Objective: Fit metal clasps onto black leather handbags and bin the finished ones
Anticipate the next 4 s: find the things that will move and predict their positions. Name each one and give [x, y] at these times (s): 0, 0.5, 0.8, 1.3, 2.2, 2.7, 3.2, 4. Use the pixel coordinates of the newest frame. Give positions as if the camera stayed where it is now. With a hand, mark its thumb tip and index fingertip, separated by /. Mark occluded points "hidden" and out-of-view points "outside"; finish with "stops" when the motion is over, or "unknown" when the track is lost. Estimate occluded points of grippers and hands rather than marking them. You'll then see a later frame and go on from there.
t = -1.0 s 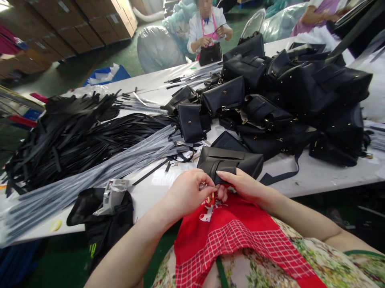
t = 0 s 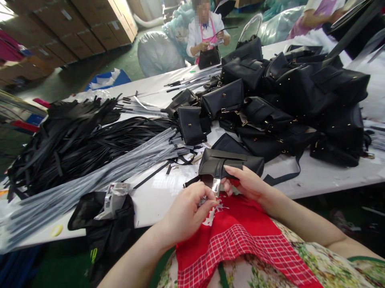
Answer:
left hand: [213, 197]/[212, 204] [214, 188]/[215, 186] [216, 191]/[218, 193] unknown
right hand: [224, 168]/[221, 180] [224, 171]/[220, 186] [225, 174]/[222, 191] [224, 176]/[220, 183] [231, 167]/[228, 185] [230, 173]/[229, 194] [234, 171]/[231, 190] [233, 165]/[229, 179]

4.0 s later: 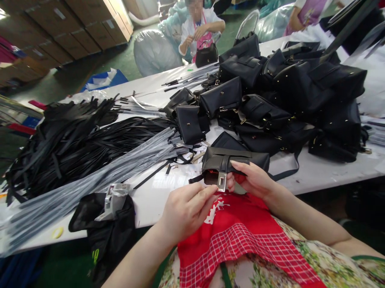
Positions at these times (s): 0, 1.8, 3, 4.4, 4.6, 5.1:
black leather handbag with metal clasp: [235, 164] [232, 170] [296, 107] stops
black leather handbag with metal clasp: [227, 142] [227, 142] [227, 142] [229, 145] [221, 151] [212, 178]
left hand: [212, 198]/[218, 189] [167, 159]/[168, 157] [169, 180]/[170, 176] [176, 179]/[182, 180] [183, 172]/[196, 181] [204, 182]/[204, 189]
right hand: [232, 163]/[228, 177] [228, 183]/[222, 189] [342, 44]/[329, 60] [249, 145]/[240, 140] [249, 154]/[238, 149] [244, 175]/[234, 171]

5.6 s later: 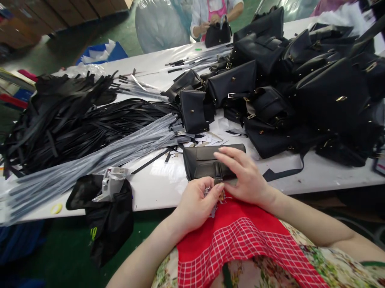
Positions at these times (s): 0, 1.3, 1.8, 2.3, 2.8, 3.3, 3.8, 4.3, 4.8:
black leather handbag with metal clasp: [214, 162] [218, 162] [220, 164] [220, 165] [219, 167] [221, 166] stops
left hand: [222, 184]/[214, 198] [214, 191]/[214, 195] [215, 193]/[213, 200] [216, 194]/[215, 195] [215, 194]/[215, 198] [217, 190]/[216, 196] [213, 183]/[214, 186] [208, 181]/[204, 186] [197, 174]/[196, 169]
right hand: [224, 178]/[217, 162] [221, 189]/[212, 182] [221, 190]/[214, 182] [223, 192]/[214, 183] [222, 193]/[212, 185] [221, 187]/[213, 179] [219, 184]/[214, 177] [220, 176]/[215, 174] [228, 157]/[227, 156]

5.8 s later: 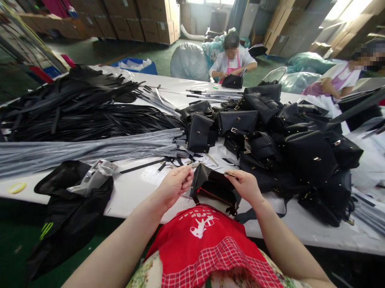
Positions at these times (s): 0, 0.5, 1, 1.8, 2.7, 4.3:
black leather handbag with metal clasp: [215, 188] [232, 175] [230, 174] [213, 168] [223, 180] [228, 163]
left hand: [195, 168]/[191, 178] [171, 176]/[169, 180] [166, 181]/[162, 182] [215, 183]/[213, 178] [176, 179]/[178, 177] [215, 201]/[219, 195]
right hand: [228, 176]/[225, 174] [254, 151]/[254, 152] [224, 175]/[231, 169] [218, 178]/[218, 175] [238, 176]/[233, 164] [251, 157]/[245, 155]

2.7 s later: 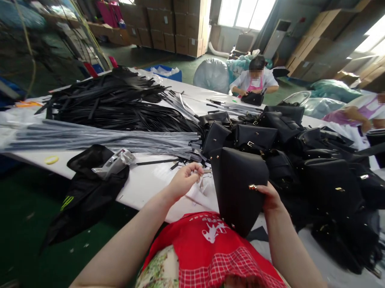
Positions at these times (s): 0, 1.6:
black leather handbag with metal clasp: [239, 188] [250, 171]
left hand: [200, 176]/[202, 174] [236, 203]/[240, 199]
right hand: [256, 186]/[251, 174] [272, 170]/[265, 167]

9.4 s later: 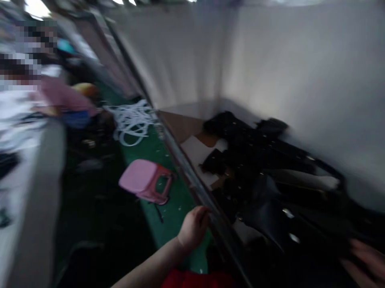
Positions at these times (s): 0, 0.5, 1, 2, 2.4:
left hand: [205, 215]/[211, 213] outside unknown

